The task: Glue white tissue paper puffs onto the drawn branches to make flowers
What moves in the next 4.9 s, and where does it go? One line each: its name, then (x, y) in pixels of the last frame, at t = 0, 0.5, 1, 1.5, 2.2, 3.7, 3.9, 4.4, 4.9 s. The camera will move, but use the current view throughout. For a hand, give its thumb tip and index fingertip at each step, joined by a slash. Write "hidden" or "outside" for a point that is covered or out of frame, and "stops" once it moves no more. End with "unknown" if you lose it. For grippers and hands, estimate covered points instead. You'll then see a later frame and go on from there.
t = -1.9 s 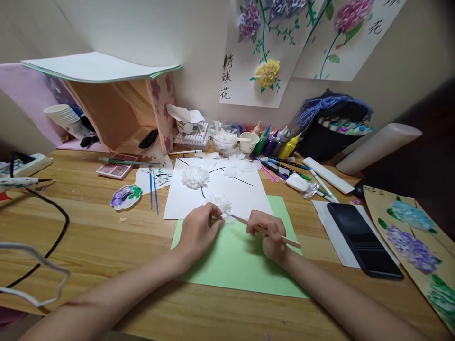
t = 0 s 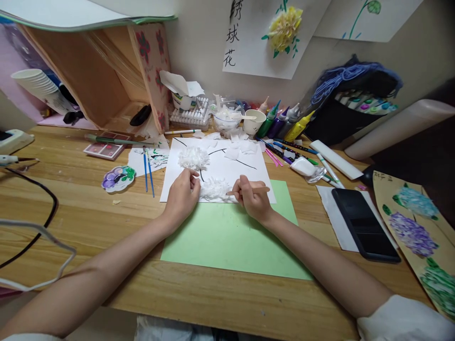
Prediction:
pointed wooden stick: (249, 191) (259, 179) (265, 173) (265, 172) (254, 209) (249, 213) (246, 207) (237, 178) (255, 178)
white tissue paper piece: hidden hidden hidden (231, 143) (222, 199) (226, 201) (223, 199) (222, 193) hidden
left hand: (197, 181)/(199, 177) (196, 178)/(199, 175) (227, 152)/(223, 153) (229, 142)/(227, 143) (217, 200)/(215, 203) (196, 174)/(194, 182) stops
right hand: (241, 177)/(239, 202) (259, 159)/(250, 187) (272, 154)/(261, 177) (271, 156)/(260, 177) (246, 195)/(243, 217) (234, 203)/(237, 217) (234, 199)/(235, 214) (230, 166)/(230, 192) (252, 160)/(245, 187)

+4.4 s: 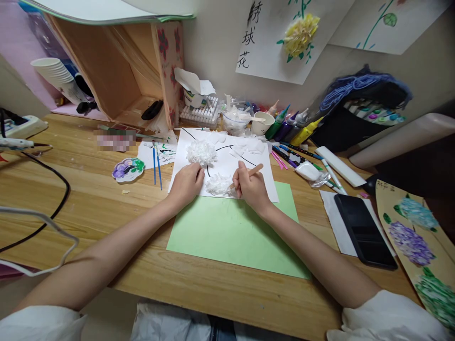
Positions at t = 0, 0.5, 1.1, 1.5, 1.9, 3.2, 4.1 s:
pointed wooden stick: (245, 176) (263, 177) (245, 155) (252, 178) (241, 193) (233, 195) (239, 189)
white tissue paper piece: hidden hidden hidden (231, 178) (222, 192) (216, 192) (215, 193)
left hand: (204, 170)/(201, 179) (203, 171)/(201, 178) (202, 170)/(200, 178) (206, 171)/(206, 176) (222, 197)/(220, 196) (200, 178)/(203, 182) (200, 179)/(204, 183)
right hand: (239, 164)/(237, 189) (261, 159)/(252, 185) (243, 151)/(240, 151) (242, 177)/(244, 177) (231, 196)/(232, 195) (226, 184)/(225, 201) (226, 178)/(228, 199)

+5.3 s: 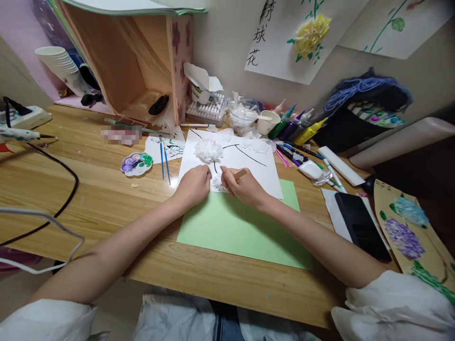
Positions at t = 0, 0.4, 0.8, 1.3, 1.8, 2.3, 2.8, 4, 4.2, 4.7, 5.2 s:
pointed wooden stick: (236, 176) (269, 150) (248, 149) (260, 146) (266, 148) (273, 148) (281, 150) (253, 191) (249, 190) (263, 192) (251, 191)
white tissue paper piece: hidden hidden hidden (244, 144) (250, 147) (257, 144) (256, 147) (221, 206) (221, 201) (230, 188) (226, 188)
left hand: (208, 175)/(210, 179) (206, 175)/(209, 179) (206, 174)/(209, 179) (207, 174)/(209, 179) (208, 174)/(210, 178) (208, 174)/(210, 178) (248, 146)/(244, 143) (223, 203)/(221, 204) (223, 199)/(223, 201) (227, 186)/(225, 186) (212, 169)/(211, 177)
right hand: (222, 167)/(230, 189) (257, 144)/(254, 147) (246, 145)/(243, 146) (254, 144)/(251, 143) (256, 146)/(257, 146) (259, 149)/(264, 145) (262, 154)/(272, 148) (244, 182)/(239, 197) (239, 183)/(234, 195) (257, 179)/(247, 196) (242, 183)/(236, 195)

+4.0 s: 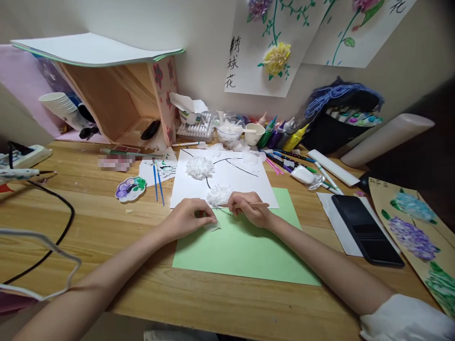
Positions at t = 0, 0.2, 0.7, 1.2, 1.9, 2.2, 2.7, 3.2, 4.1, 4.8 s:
pointed wooden stick: (244, 206) (240, 205) (253, 206) (243, 205) (241, 185) (239, 199) (232, 187) (220, 181) (245, 167) (243, 172)
white tissue paper piece: (215, 224) (215, 218) (222, 204) (218, 205) (218, 198) hidden hidden hidden hidden hidden
white tissue paper piece: hidden hidden hidden hidden hidden hidden hidden hidden (232, 163) (225, 176)
left hand: (216, 220)/(215, 221) (217, 217)/(217, 218) (219, 202)/(218, 203) (203, 187)/(203, 195) (203, 189)/(203, 198) (203, 189)/(203, 198) (204, 190)/(203, 199) (204, 190)/(203, 199) (201, 188)/(200, 198) (203, 188)/(202, 195)
right hand: (234, 197)/(232, 213) (230, 199)/(227, 211) (246, 193)/(239, 211) (232, 198)/(229, 211) (229, 174)/(229, 195) (226, 190)/(229, 209) (221, 184)/(226, 202) (209, 175)/(224, 191) (239, 165)/(236, 165) (229, 173)/(231, 171)

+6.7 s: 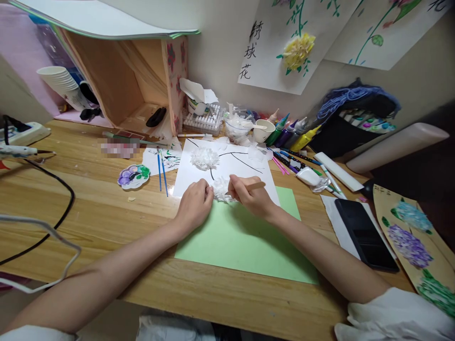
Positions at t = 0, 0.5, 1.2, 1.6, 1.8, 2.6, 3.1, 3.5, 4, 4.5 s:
pointed wooden stick: (246, 189) (254, 202) (239, 179) (240, 174) (260, 193) (269, 177) (272, 183) (253, 205) (248, 200) (248, 209)
white tissue paper piece: hidden hidden hidden hidden hidden (217, 141) (221, 139) (223, 196) stops
left hand: (211, 188)/(209, 195) (211, 188)/(209, 196) (211, 188)/(209, 196) (211, 188)/(209, 195) (211, 189)/(208, 197) (213, 148)/(212, 146) (219, 138)/(215, 141) (220, 194)/(218, 194) (220, 203)/(220, 205) (219, 197)/(217, 199)
right hand: (228, 178)/(233, 201) (240, 190)/(238, 209) (228, 171)/(228, 193) (229, 164)/(231, 187) (249, 179)/(244, 199) (269, 165)/(256, 178) (271, 170)/(257, 185) (238, 196)/(234, 211) (235, 193)/(231, 205) (234, 202)/(232, 213)

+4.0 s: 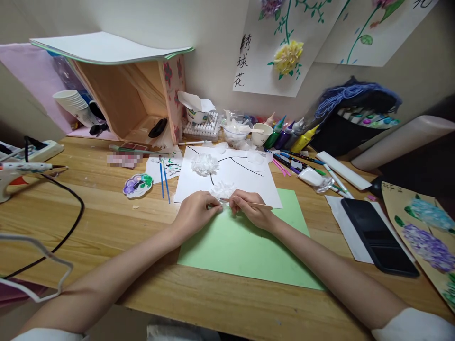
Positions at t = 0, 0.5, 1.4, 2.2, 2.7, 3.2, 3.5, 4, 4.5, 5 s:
pointed wooden stick: (248, 204) (249, 213) (246, 200) (225, 191) (276, 165) (253, 166) (264, 158) (253, 184) (247, 202) (248, 201)
white tissue paper piece: hidden hidden hidden hidden hidden hidden (257, 155) (229, 197) (224, 216) (221, 210)
left hand: (221, 208)/(221, 210) (220, 202)/(218, 204) (218, 201)/(216, 204) (211, 187)/(207, 198) (203, 180)/(203, 191) (204, 181)/(203, 193) (204, 181)/(204, 193) (222, 192)/(222, 193) (222, 212)/(223, 214) (218, 205)/(218, 205)
right hand: (235, 197)/(232, 210) (233, 206)/(233, 217) (230, 190)/(233, 209) (209, 188)/(224, 204) (270, 154)/(263, 164) (252, 160)/(248, 161) (256, 156)/(255, 156) (236, 188)/(241, 185) (238, 194)/(233, 210) (238, 191)/(232, 207)

